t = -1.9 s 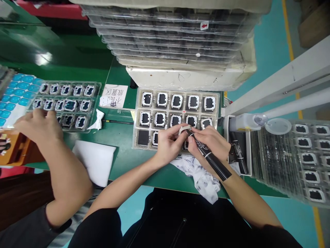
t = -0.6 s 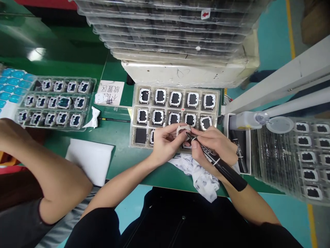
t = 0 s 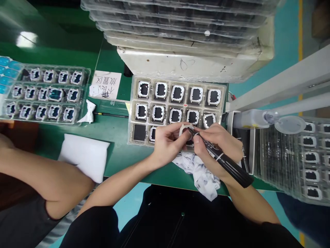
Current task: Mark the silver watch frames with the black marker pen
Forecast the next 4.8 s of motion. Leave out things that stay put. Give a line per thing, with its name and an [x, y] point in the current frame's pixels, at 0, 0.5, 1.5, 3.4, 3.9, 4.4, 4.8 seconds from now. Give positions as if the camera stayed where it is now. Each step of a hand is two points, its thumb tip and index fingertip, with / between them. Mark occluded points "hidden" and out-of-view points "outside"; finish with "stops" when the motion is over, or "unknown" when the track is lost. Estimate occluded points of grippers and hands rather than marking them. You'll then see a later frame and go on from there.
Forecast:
black marker pen: [222, 158] [221, 158] [220, 158] hidden hidden [251, 165] [235, 166]
silver watch frame: [187, 130] [187, 129] [187, 131] hidden hidden hidden [141, 136]
silver watch frame: [153, 134] [153, 134] [153, 134] [153, 134] [160, 124] [171, 108] [183, 127]
left hand: [194, 132]/[195, 127] [193, 131]/[195, 127] [191, 132]/[193, 127] [162, 127]/[155, 120] unknown

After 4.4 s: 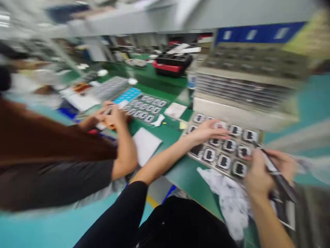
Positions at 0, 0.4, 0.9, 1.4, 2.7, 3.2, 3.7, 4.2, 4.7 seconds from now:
black marker pen: [276, 174] [263, 173] [251, 171] [251, 170] [246, 171] [250, 172] [265, 182] [263, 176] [260, 185]
silver watch frame: [221, 127] [227, 138] [226, 145] [225, 146] [225, 148] [226, 149] [228, 149] [225, 149] [228, 149]
left hand: [232, 131]/[226, 128] [234, 143]/[231, 143] [228, 149]/[225, 155] [226, 150]/[223, 156] [224, 151]/[219, 156] [228, 153]/[221, 157] [237, 153]/[230, 156] [238, 153]/[227, 155] [241, 155]/[231, 156]
right hand: [246, 142]/[255, 144] [239, 155]/[249, 156] [230, 155]/[236, 152] [230, 154]/[234, 153] [228, 152]/[230, 153] [231, 152]/[232, 156] [243, 156]/[239, 160] [241, 153]/[246, 160] [238, 161]/[238, 163]

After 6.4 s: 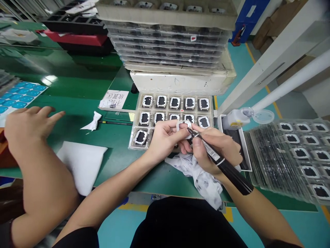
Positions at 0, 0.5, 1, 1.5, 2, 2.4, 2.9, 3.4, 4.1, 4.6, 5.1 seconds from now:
black marker pen: [221, 162] [220, 152] [221, 151] [218, 150] [219, 151] [218, 149] [229, 146] [212, 146] [206, 151] [206, 150] [205, 153]
silver watch frame: [184, 128] [176, 123] [158, 138] [159, 141] [159, 141] [159, 141] [159, 141] hidden hidden hidden hidden
silver watch frame: hidden [173, 140] [173, 140] [173, 140] [173, 140] [174, 141] [174, 115] [180, 124] [180, 127] stops
left hand: [196, 132]/[191, 133] [187, 124]/[179, 129] [160, 136]/[152, 142] [150, 118]/[149, 122] [168, 130]/[161, 128] [175, 141]/[171, 136] [187, 117]/[178, 114] [192, 130]/[186, 128] [181, 129]/[178, 136] [181, 130]/[177, 137] [180, 131]/[172, 138]
right hand: [195, 140]/[198, 140] [197, 132]/[203, 133] [198, 128]/[205, 132] [197, 129]/[204, 133] [197, 129]/[204, 133] [196, 129]/[203, 134] [207, 123]/[213, 126] [190, 133]/[194, 133] [185, 135]/[189, 138] stops

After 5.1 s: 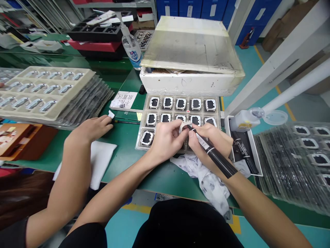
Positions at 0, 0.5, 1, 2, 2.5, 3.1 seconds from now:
black marker pen: [211, 152] [214, 150] [221, 153] [221, 154] [218, 162] [216, 164]
left hand: [186, 131]/[178, 137] [187, 129]/[178, 137] [197, 132]/[188, 134] [190, 130]/[183, 137] [196, 131]/[194, 130] [199, 132]/[193, 132]
right hand: [190, 135]/[193, 137] [192, 134]/[194, 136] [194, 134]/[199, 138] [194, 135]/[198, 138] [194, 138]/[196, 143] [192, 139]/[194, 146]

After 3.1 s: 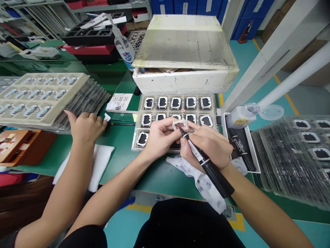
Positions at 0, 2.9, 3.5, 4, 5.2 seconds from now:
black marker pen: [207, 163] [235, 144] [221, 163] [219, 162] [218, 162]
left hand: [192, 131]/[187, 131] [199, 142]/[194, 134] [194, 136]/[190, 139] [191, 136]/[188, 141] [190, 136]/[186, 143]
right hand: [183, 139]/[185, 145] [208, 126]/[213, 128] [196, 145]/[198, 144] [194, 144]/[194, 145] [193, 143]/[193, 143]

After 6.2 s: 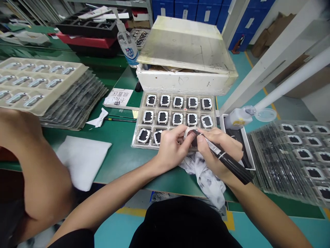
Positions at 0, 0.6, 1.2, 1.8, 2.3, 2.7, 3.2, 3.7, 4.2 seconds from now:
black marker pen: [223, 157] [230, 157] [226, 157] [226, 158] [227, 159] [233, 161] [233, 162] [232, 162] [229, 161]
left hand: [194, 133]/[186, 142] [200, 134]/[193, 139] [196, 135]/[191, 140] [196, 135]/[189, 143] [195, 136]/[189, 143] [196, 137]/[195, 138] [198, 137]/[194, 141] [197, 137]/[195, 140] [196, 138]/[192, 143]
right hand: [199, 139]/[199, 140] [202, 139]/[204, 140] [200, 140]/[201, 139] [200, 139]/[202, 141] [200, 141]/[201, 141] [202, 142]/[206, 146] [202, 142]/[204, 145] [201, 142]/[204, 143] [200, 141]/[203, 141]

